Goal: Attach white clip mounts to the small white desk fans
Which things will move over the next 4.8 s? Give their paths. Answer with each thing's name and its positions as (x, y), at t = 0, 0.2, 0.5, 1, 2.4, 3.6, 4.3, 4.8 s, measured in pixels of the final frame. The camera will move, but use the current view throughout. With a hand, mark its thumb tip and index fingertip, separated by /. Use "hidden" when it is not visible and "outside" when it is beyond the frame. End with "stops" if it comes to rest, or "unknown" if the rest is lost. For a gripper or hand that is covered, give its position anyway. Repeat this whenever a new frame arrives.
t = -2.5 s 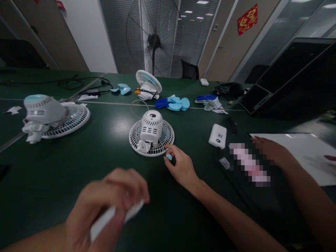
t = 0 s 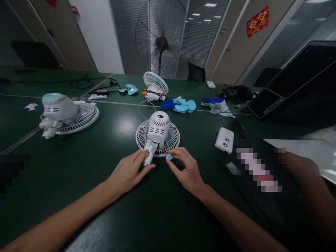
small light blue knob: (169, 157) (168, 156) (162, 151) (159, 145) (157, 149) (156, 151) stops
right hand: (170, 161)/(167, 153) (170, 159)/(167, 151) (165, 155)/(161, 146) (163, 150)/(159, 148) (160, 155)/(157, 147) (162, 155)/(160, 153) (162, 155)/(160, 153) (160, 158)/(158, 160)

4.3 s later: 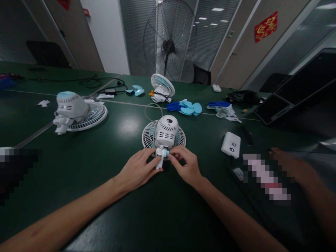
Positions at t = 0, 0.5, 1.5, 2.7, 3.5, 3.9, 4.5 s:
left hand: (160, 168)/(162, 159) (160, 168)/(161, 159) (159, 168)/(160, 159) (160, 168)/(161, 159) (160, 169)/(161, 160) (160, 168)/(161, 159) (159, 169)/(165, 152)

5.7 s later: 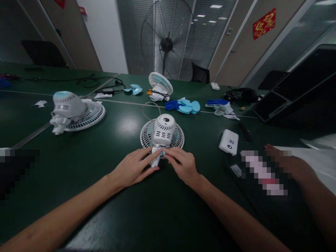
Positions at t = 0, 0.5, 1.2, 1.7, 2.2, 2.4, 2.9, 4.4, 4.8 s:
right hand: (167, 156)/(162, 150) (167, 156)/(162, 150) (166, 157)/(163, 151) (165, 156)/(165, 154) (166, 154)/(166, 159) (166, 155)/(166, 159) (167, 158)/(164, 152) (165, 159)/(164, 151) (165, 156)/(164, 154)

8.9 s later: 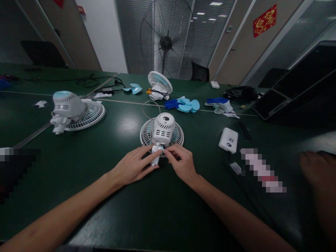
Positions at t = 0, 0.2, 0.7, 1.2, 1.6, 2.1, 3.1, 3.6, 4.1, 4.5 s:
right hand: (166, 152)/(164, 154) (165, 151)/(164, 155) (166, 156)/(164, 148) (165, 153)/(165, 155) (165, 154)/(164, 152) (167, 154)/(164, 149) (167, 154)/(163, 150) (168, 152)/(164, 151) (167, 156)/(164, 156) (166, 158)/(161, 157)

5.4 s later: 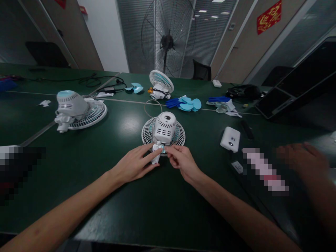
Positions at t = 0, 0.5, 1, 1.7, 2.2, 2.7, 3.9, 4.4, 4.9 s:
small white desk fan: (164, 132) (163, 132) (161, 132) (161, 132) (162, 132) (162, 132) (127, 101) stops
white clip mount: (156, 155) (156, 155) (154, 156) (154, 156) (154, 156) (154, 155) (114, 109) (111, 107) (111, 107)
small light blue knob: (164, 149) (163, 149) (162, 150) (161, 150) (161, 149) (162, 148) (117, 106) (115, 105) (115, 105)
left hand: (155, 165)/(162, 150) (155, 165)/(162, 150) (156, 165)/(162, 150) (155, 165)/(162, 150) (155, 165)/(161, 150) (154, 165)/(160, 150) (122, 110)/(119, 103) unknown
right hand: (164, 147)/(168, 155) (168, 155)/(163, 151) (164, 147)/(167, 156) (164, 146)/(167, 154) (164, 150)/(165, 154) (163, 153)/(163, 152) (159, 156)/(160, 168) (158, 158)/(159, 169) (157, 160)/(159, 170)

